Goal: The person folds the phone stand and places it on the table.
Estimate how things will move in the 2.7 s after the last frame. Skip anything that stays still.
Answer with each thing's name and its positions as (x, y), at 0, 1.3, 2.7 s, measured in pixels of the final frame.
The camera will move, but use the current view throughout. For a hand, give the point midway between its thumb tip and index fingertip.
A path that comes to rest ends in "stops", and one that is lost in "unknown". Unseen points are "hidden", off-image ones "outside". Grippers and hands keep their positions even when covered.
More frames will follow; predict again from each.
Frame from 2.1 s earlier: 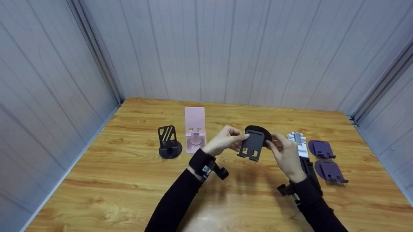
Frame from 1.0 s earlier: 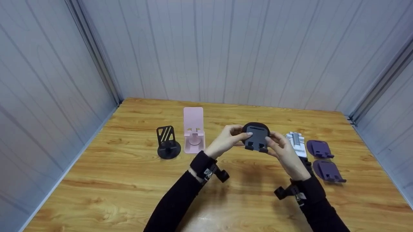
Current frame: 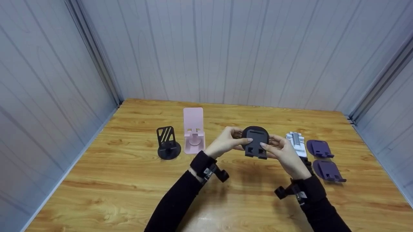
dark gray phone stand with solid plate: (256, 141) (257, 143) (272, 128)
left hand: (250, 138) (250, 142) (234, 132)
right hand: (258, 139) (259, 142) (274, 124)

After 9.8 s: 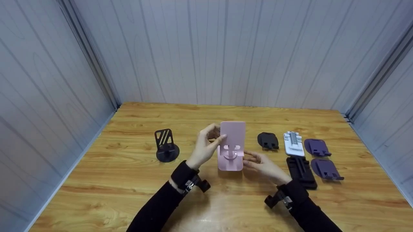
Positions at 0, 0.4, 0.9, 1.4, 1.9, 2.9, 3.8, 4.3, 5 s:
pink phone stand: (232, 146) (237, 149) (240, 150) (241, 146) (239, 148) (239, 148) (243, 147) stops
left hand: (224, 133) (229, 137) (231, 140) (230, 141) (229, 142) (231, 145) (232, 144) (233, 144) (236, 145)
right hand: (241, 155) (240, 160) (246, 159) (250, 153) (254, 149) (252, 147) (250, 154) (249, 146) (247, 150)

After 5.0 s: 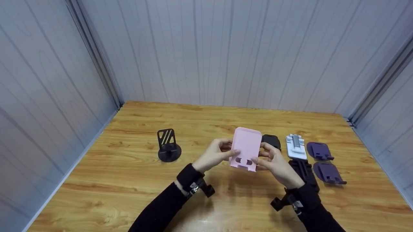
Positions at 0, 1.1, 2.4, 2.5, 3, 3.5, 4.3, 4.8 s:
pink phone stand: (246, 149) (258, 164) (273, 170) (274, 170) (271, 173) stops
left hand: (238, 147) (234, 137) (215, 142) (215, 142) (216, 142) (216, 143) (218, 143) (200, 131)
right hand: (250, 151) (263, 162) (280, 164) (280, 163) (285, 157) (279, 157) (273, 155) (273, 155)

